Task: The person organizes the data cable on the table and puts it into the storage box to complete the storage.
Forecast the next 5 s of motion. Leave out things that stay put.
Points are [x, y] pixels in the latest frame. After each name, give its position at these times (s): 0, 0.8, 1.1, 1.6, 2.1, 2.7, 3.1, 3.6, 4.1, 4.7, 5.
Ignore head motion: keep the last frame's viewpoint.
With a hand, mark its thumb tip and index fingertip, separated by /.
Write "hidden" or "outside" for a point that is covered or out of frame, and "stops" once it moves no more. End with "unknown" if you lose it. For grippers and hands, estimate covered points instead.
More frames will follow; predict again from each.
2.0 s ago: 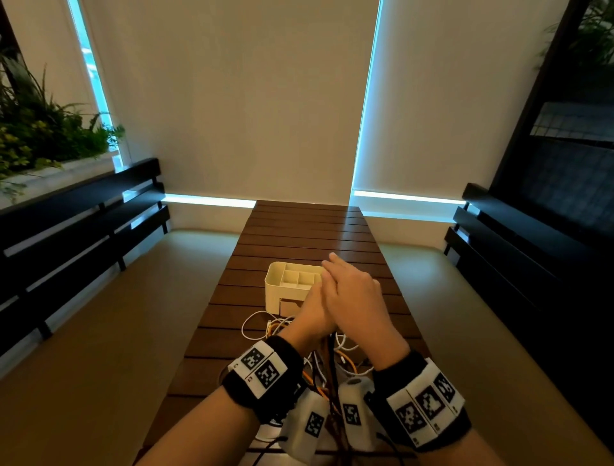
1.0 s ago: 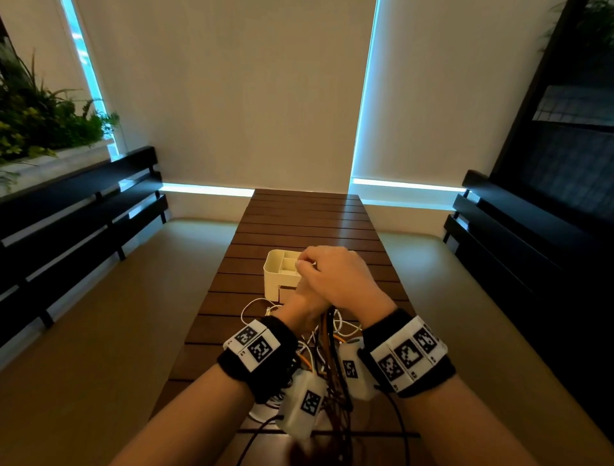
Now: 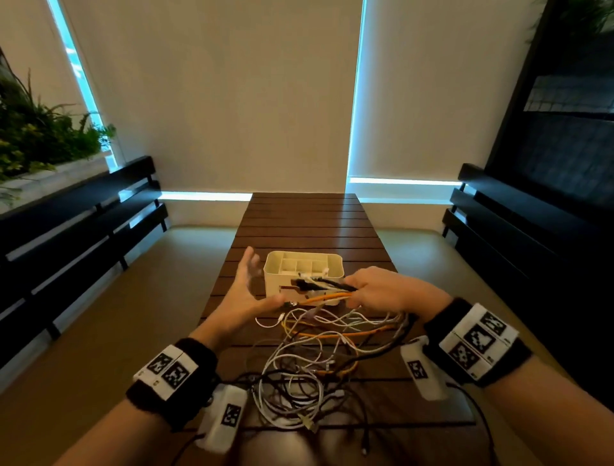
bundle of white, black and orange cables: [321, 346] [325, 321] [321, 318] [316, 315] [307, 312] [315, 308] [317, 317] [310, 329] [326, 334] [335, 342] [337, 354]
left hand: [285, 300]/[257, 243] [322, 265]/[322, 283] [306, 255]/[317, 271] [324, 255]/[321, 255] [334, 269]/[340, 285] [318, 245]/[326, 267] [312, 235]/[324, 255] [327, 254]/[329, 274] [354, 290]/[336, 298] [359, 345]/[358, 317] [357, 350]/[359, 336]
right hand: [341, 301]/[348, 306] [327, 276]/[324, 273] [326, 271]/[317, 271] [316, 286]/[307, 272] [305, 304]/[303, 283] [315, 321]/[329, 313] [305, 378]/[300, 380] [335, 350]/[334, 344] [339, 305]/[340, 298] [341, 307]/[337, 288] [345, 330]/[332, 296]

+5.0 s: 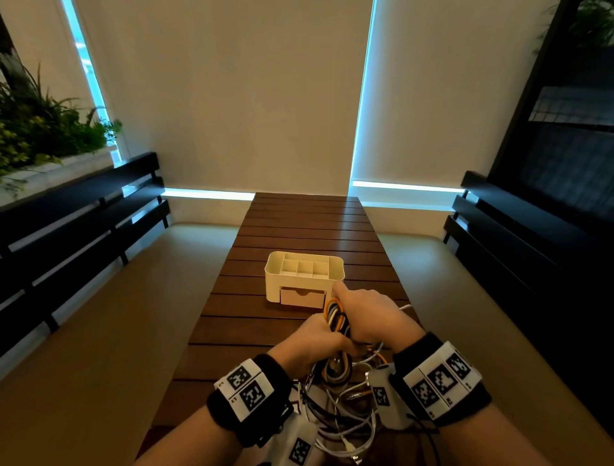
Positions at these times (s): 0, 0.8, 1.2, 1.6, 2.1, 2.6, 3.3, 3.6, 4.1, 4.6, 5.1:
bundle of white, black and orange cables: [337, 356] [328, 353] [316, 313] [309, 306] [306, 312] [314, 317] [313, 306] [292, 287] [299, 300] [310, 337] [327, 335]
left hand: [357, 352]/[360, 339] [336, 340]/[345, 335] [328, 282]/[323, 298] [321, 269]/[329, 277] [312, 284]/[329, 276] [326, 281]/[329, 275] [346, 302]/[344, 284] [322, 257]/[308, 269] [325, 289]/[305, 283] [339, 317]/[319, 319] [351, 325]/[354, 308]
right hand: [345, 333]/[333, 298] [356, 336]/[347, 320] [338, 265]/[342, 271] [329, 265]/[319, 300] [327, 267]/[328, 277] [324, 273]/[324, 265] [382, 260]/[340, 262] [367, 284]/[357, 288] [315, 307]/[306, 319] [345, 286]/[333, 296] [330, 283]/[315, 283]

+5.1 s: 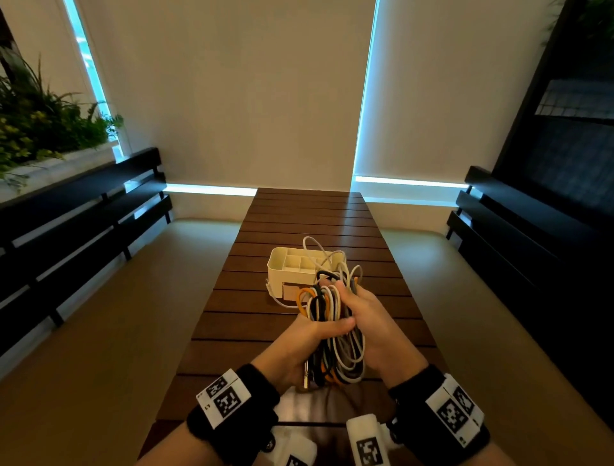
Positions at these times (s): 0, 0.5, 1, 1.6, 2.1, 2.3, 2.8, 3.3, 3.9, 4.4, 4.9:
bundle of white, black and orange cables: [331, 331] [327, 342] [320, 342] [310, 312] [286, 263] [274, 251] [275, 261] [253, 250] [294, 281] [293, 278] [304, 278]
left hand: [355, 322]/[358, 305] [356, 354]/[363, 337] [347, 335]/[349, 327] [329, 331]/[326, 313] [301, 268]/[299, 257] [282, 242]/[280, 233] [286, 249]/[284, 246] [265, 233]/[262, 228] [311, 289]/[316, 279] [312, 275]/[310, 267] [325, 289]/[326, 280]
right hand: [334, 279]/[318, 280] [317, 296]/[310, 300] [318, 293]/[303, 292] [333, 302]/[340, 237] [358, 302]/[354, 294] [348, 319]/[364, 300] [399, 275]/[390, 282] [380, 356]/[382, 341] [308, 290]/[301, 253] [323, 263]/[316, 250] [322, 267]/[310, 264]

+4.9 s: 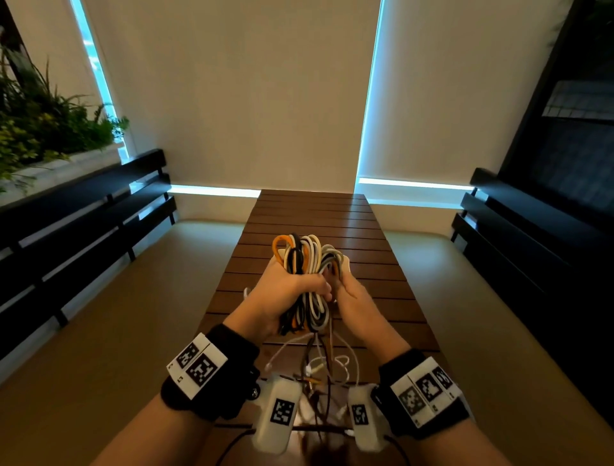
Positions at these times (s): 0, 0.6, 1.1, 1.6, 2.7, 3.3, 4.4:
bundle of white, black and orange cables: [306, 282] [304, 276] [307, 280] [312, 287] [305, 289] [296, 283] [323, 326]
left hand: [327, 292]/[329, 284] [333, 265]/[324, 256] [340, 284]/[327, 273] [345, 299]/[312, 247] [329, 288]/[321, 277] [320, 269]/[313, 267] [352, 333]/[352, 311]
right hand: [324, 270]/[312, 267] [306, 279]/[317, 261] [292, 323]/[332, 248] [376, 264]/[317, 254] [288, 342]/[318, 282] [306, 367]/[315, 372] [332, 303]/[342, 259]

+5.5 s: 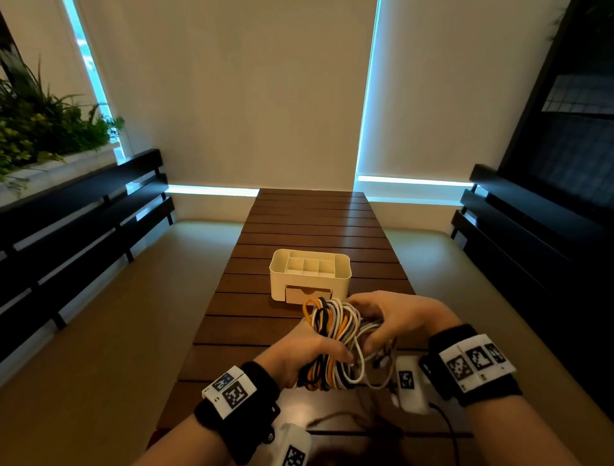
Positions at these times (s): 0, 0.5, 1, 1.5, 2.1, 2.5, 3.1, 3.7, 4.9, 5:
bundle of white, black and orange cables: [332, 342] [325, 337] [309, 326] [294, 312] [302, 303] [304, 303] [304, 299] [304, 298] [304, 294] [302, 292]
left hand: [352, 358]/[357, 328] [345, 344]/[351, 319] [327, 338]/[332, 307] [317, 311]/[315, 299] [335, 297]/[331, 283] [341, 308]/[326, 276] [337, 301]/[326, 272] [334, 296]/[331, 271] [336, 295]/[328, 270] [329, 290]/[325, 268]
right hand: [358, 349]/[330, 312] [328, 329]/[320, 299] [326, 331]/[322, 318] [316, 294]/[317, 293] [302, 305]/[323, 266] [287, 354]/[334, 263] [338, 310]/[324, 256] [349, 345]/[348, 258] [347, 268]/[342, 245] [338, 280]/[341, 267]

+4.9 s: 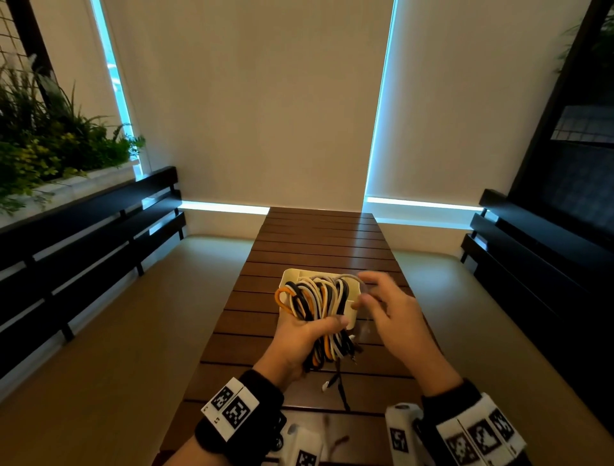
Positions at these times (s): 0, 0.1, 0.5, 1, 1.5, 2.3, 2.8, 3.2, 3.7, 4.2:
bundle of white, black and orange cables: [317, 317] [314, 315] [317, 319] [310, 322] [310, 307] [313, 329] [321, 339] [319, 338] [322, 348] [324, 349]
left hand: [348, 320]/[340, 293] [341, 313]/[337, 291] [347, 315]/[340, 294] [336, 315]/[334, 298] [336, 303]/[330, 288] [332, 326]/[331, 315] [347, 340]/[340, 310] [343, 332]/[340, 310] [351, 353]/[356, 325] [356, 348]/[356, 326]
right hand: [359, 292]/[355, 269] [351, 304]/[354, 291] [348, 331]/[335, 322] [324, 367]/[311, 338] [357, 350]/[349, 407] [380, 315]/[368, 318] [351, 330]/[348, 321] [343, 318]/[341, 327] [336, 331]/[347, 326] [334, 331]/[340, 329]

